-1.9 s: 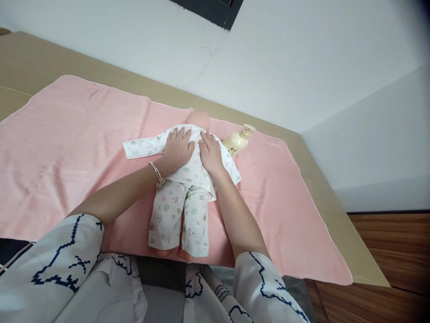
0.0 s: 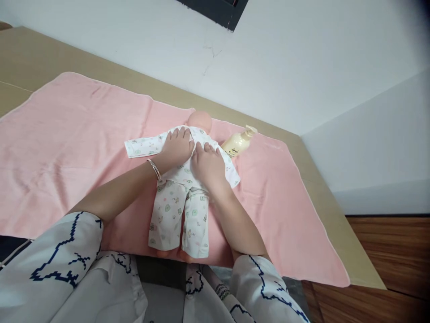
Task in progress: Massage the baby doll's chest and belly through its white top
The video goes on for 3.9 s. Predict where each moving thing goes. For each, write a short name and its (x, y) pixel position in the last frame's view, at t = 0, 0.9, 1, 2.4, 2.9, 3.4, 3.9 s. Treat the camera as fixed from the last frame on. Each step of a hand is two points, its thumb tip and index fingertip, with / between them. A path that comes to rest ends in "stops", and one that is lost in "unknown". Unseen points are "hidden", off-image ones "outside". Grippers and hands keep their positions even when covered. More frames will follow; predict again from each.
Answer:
left hand: (190, 141)/(187, 129) (193, 158)/(196, 151) (193, 156)/(195, 153) (191, 142)/(191, 132) (190, 142)/(191, 132) (215, 134)/(217, 124) (234, 103)/(238, 115)

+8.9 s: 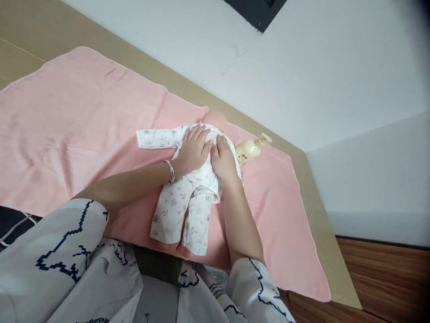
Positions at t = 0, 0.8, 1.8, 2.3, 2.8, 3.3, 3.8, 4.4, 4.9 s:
left hand: (212, 138)/(211, 131) (205, 141)/(205, 131) (207, 143)/(203, 146) (207, 145)/(205, 146) (207, 144)/(208, 133) stops
right hand: (212, 142)/(214, 133) (214, 145)/(212, 137) (213, 146)/(210, 146) (216, 143)/(211, 140) (225, 142)/(218, 139) (220, 146)/(217, 139) (223, 146)/(219, 139) (226, 150)/(224, 146) (227, 152)/(225, 147)

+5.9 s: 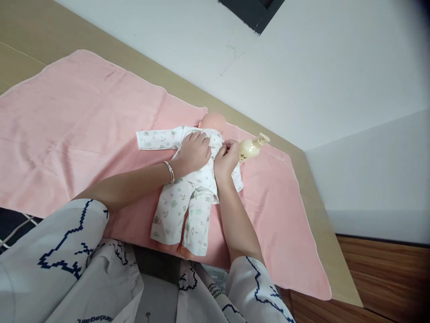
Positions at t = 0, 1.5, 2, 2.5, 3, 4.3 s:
left hand: (209, 146)/(209, 143) (203, 146)/(200, 151) (206, 152)/(201, 157) (208, 141)/(203, 133) (208, 142)/(202, 130) (205, 142)/(201, 139)
right hand: (226, 147)/(223, 144) (208, 151)/(206, 147) (212, 144)/(213, 140) (214, 147)/(212, 148) (214, 148)/(211, 143) (211, 147)/(209, 141)

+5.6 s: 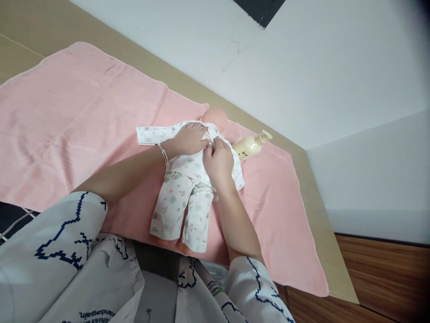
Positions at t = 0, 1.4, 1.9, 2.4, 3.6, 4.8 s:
left hand: (208, 140)/(207, 134) (208, 136)/(204, 133) (209, 138)/(207, 131) (208, 137)/(205, 133) (205, 150)/(206, 150) (208, 141)/(208, 129)
right hand: (210, 146)/(208, 142) (209, 148)/(207, 141) (212, 142)/(214, 133) (212, 145)/(209, 147) (213, 143)/(213, 143) (213, 142)/(213, 131)

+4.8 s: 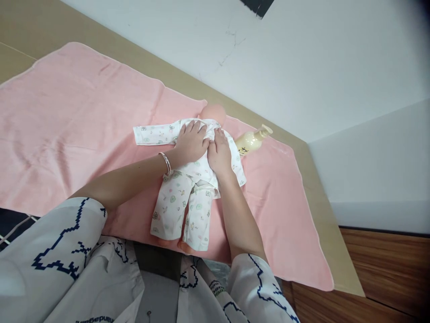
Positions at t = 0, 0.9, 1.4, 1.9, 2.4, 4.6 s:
left hand: (206, 139)/(205, 127) (209, 135)/(198, 141) (207, 133)/(201, 129) (212, 134)/(204, 138) (210, 134)/(202, 132) (208, 143)/(210, 143)
right hand: (211, 139)/(211, 128) (211, 137)/(209, 131) (209, 142)/(208, 144) (215, 137)/(210, 138) (215, 136)/(212, 142) (214, 137)/(211, 129)

